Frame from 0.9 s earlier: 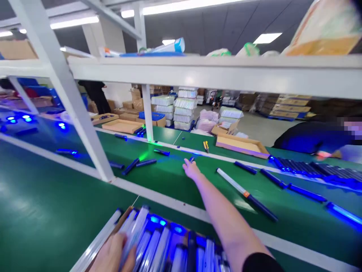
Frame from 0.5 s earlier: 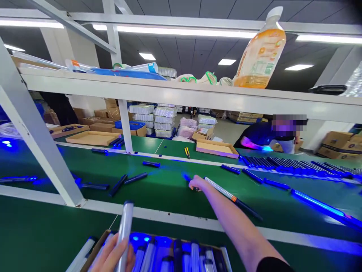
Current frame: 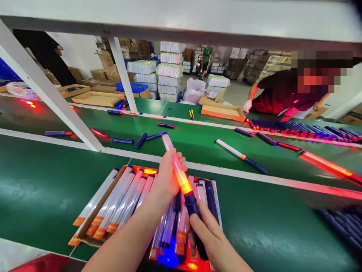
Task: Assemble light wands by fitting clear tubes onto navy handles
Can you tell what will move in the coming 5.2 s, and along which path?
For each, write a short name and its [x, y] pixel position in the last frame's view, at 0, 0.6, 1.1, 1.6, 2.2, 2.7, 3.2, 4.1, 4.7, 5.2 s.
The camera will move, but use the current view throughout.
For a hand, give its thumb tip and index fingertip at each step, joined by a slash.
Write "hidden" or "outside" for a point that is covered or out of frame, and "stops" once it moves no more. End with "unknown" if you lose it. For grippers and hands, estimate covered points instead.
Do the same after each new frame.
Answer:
clear tube with orange label: [156, 171] [180, 169] [179, 170] [174, 176] [180, 180] [182, 176] [174, 154] [244, 156] stops
navy wand handle: [196, 223] [203, 229] [196, 221] [197, 232] [200, 251] [192, 245] [189, 200] [236, 163] stops
clear tube with orange label: hidden hidden hidden hidden hidden hidden hidden [128, 188] [160, 174] [174, 168]
navy wand handle: [100, 134] [100, 134] [100, 134] [100, 134] [100, 134] [100, 134] [100, 134] [192, 147] [205, 200] [196, 232]
right hand: [193, 220]/[190, 204] [190, 222]/[186, 209] [188, 222]/[179, 219] [183, 227]/[179, 228] [184, 234]/[179, 225] [182, 221]/[183, 215] [183, 180]/[186, 179] [193, 147]/[192, 142] [204, 195]/[200, 179] [192, 219]/[185, 212]

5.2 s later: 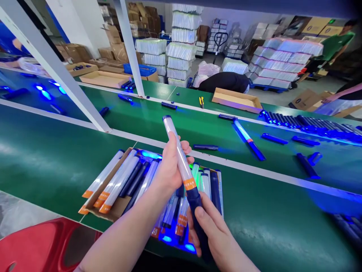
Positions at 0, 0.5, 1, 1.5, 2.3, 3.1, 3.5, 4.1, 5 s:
clear tube with orange label: [179, 153] [176, 152] [173, 159] [86, 179] [65, 190] [42, 203] hidden [208, 150] [234, 111]
navy wand handle: [200, 221] [192, 221] [199, 232] [158, 177] [132, 189] stops
navy wand handle: hidden hidden hidden hidden hidden [163, 201] [195, 216] [203, 225] [240, 135]
left hand: [179, 129]/[180, 140] [179, 135]/[183, 140] [164, 139]/[175, 143] [81, 161]/[93, 163] [94, 167]/[102, 172] [131, 152]/[144, 154] [161, 144]/[165, 143] [175, 137]/[184, 142] [189, 169]/[176, 163]
right hand: [194, 206]/[187, 198] [187, 199]/[178, 214] [193, 215]/[186, 230] [154, 165]/[159, 153] [137, 172]/[144, 165] [182, 194]/[189, 178] [193, 211]/[191, 189] [199, 207]/[190, 201] [218, 136]/[218, 138]

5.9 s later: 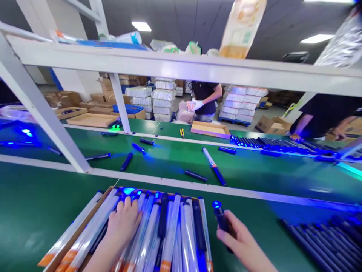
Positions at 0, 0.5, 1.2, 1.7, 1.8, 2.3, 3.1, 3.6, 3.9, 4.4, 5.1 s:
clear tube with orange label: [131, 212] hidden [173, 180] [171, 180] [171, 184] [168, 191] [190, 153] [269, 178] stops
navy wand handle: [223, 225] [191, 244] [193, 253] [187, 248] [184, 252] [179, 261] [199, 178] [261, 182] stops
clear tube with orange label: hidden hidden hidden hidden hidden hidden hidden [126, 213] [156, 198] [173, 195] [180, 193]
navy wand handle: [99, 157] [99, 157] [99, 157] [99, 157] [99, 157] [99, 157] [99, 157] [174, 167] [144, 197] [191, 267] [194, 257]
left hand: [138, 207]/[136, 207] [150, 166]/[151, 168] [169, 161]/[175, 165] [168, 164]/[171, 168] [169, 166]/[172, 170] [167, 171]/[171, 174] [158, 189]/[151, 183] [133, 201]/[132, 200] [151, 183]/[153, 187] [182, 183]/[174, 183] [189, 179]/[182, 186]
right hand: [217, 227]/[216, 218] [191, 246]/[184, 229] [190, 240]/[176, 242] [174, 239]/[171, 235] [172, 241]/[167, 246] [166, 248]/[164, 262] [195, 169]/[196, 175] [186, 170]/[183, 165] [198, 212]/[214, 210] [193, 266]/[193, 248] [185, 255]/[181, 262]

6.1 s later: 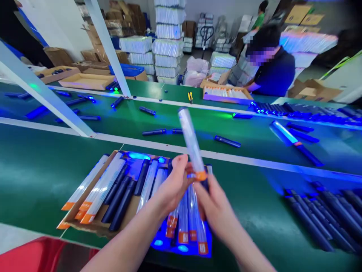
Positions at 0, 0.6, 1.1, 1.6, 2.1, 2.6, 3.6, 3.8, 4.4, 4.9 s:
clear tube with orange label: [192, 144] [326, 131] stops
navy wand handle: [207, 195] [227, 136] [227, 136] [227, 136] [227, 136] [227, 136] hidden hidden hidden hidden
clear tube with orange label: hidden hidden [157, 159] [187, 155] [185, 152] [184, 156] [256, 121] stops
navy wand handle: [178, 131] [190, 129] [204, 215] [208, 237] [203, 228] [197, 231] [289, 139] stops
clear tube with orange label: hidden hidden hidden hidden hidden hidden hidden [147, 177] [161, 166] [177, 155]
navy wand handle: [89, 118] [89, 118] [89, 118] [89, 118] [89, 118] [89, 118] [174, 128] [199, 143] [204, 236] [200, 227]
left hand: [191, 149]/[188, 156] [145, 173]/[142, 173] [153, 142]/[160, 147] [179, 131]/[185, 144] [186, 132]/[186, 140] [188, 138]/[185, 145] [139, 173]/[139, 165] [148, 174]/[151, 168] unknown
right hand: [191, 182]/[189, 185] [191, 132]/[191, 130] [203, 202]/[194, 190] [194, 216]/[191, 199] [190, 211]/[187, 203] [185, 216]/[180, 206] [177, 132]/[178, 129] [199, 143]/[198, 140] [198, 210]/[187, 207] [191, 214]/[186, 201]

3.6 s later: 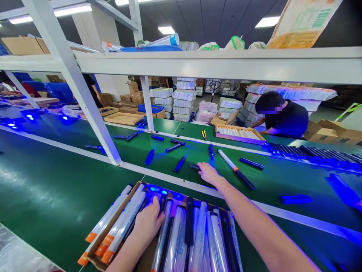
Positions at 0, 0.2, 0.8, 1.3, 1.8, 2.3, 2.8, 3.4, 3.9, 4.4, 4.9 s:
clear tube with orange label: hidden [168, 219] [191, 210] [213, 201] [209, 196] [213, 164] [311, 192] stops
navy wand handle: [196, 168] [225, 192] outside outside [224, 258] [226, 215] [316, 207] stops
clear tube with orange label: hidden hidden hidden hidden hidden hidden [169, 215] [184, 205] [213, 203] [205, 202] [188, 150]
navy wand handle: [149, 157] [149, 157] [149, 157] [149, 157] hidden hidden hidden outside outside outside [200, 170]
left hand: [159, 210]/[159, 200] [169, 213]/[170, 206] unknown
right hand: [196, 170]/[197, 167] [220, 186]/[218, 182] [231, 267]/[216, 261] [222, 271]/[213, 255] [207, 256]/[204, 245] [205, 195]/[207, 196] unknown

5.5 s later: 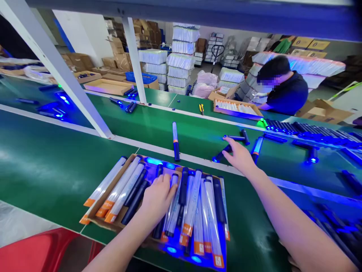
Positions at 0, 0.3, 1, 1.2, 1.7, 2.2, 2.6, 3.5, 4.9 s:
clear tube with orange label: [171, 196] [171, 194] [196, 164] [193, 164] [194, 166] [192, 168] [191, 170] [223, 145] [223, 145]
navy wand handle: [222, 155] [243, 171] [234, 234] [227, 232] [221, 228] [219, 237] [222, 231] [238, 165] [238, 165]
left hand: [171, 183]/[168, 182] [174, 178]/[173, 172] [185, 135]/[192, 140] [183, 133]/[191, 139] [184, 138]/[195, 142] [192, 142]/[196, 148] [190, 148]/[190, 153] [156, 185]/[155, 180] [169, 183]/[163, 185]
right hand: [223, 153]/[222, 147] [238, 176]/[239, 171] [218, 225]/[204, 210] [218, 227]/[209, 213] [209, 224]/[200, 211] [207, 222]/[195, 216] [208, 203]/[202, 203] [172, 189]/[169, 192] [221, 200]/[210, 196]

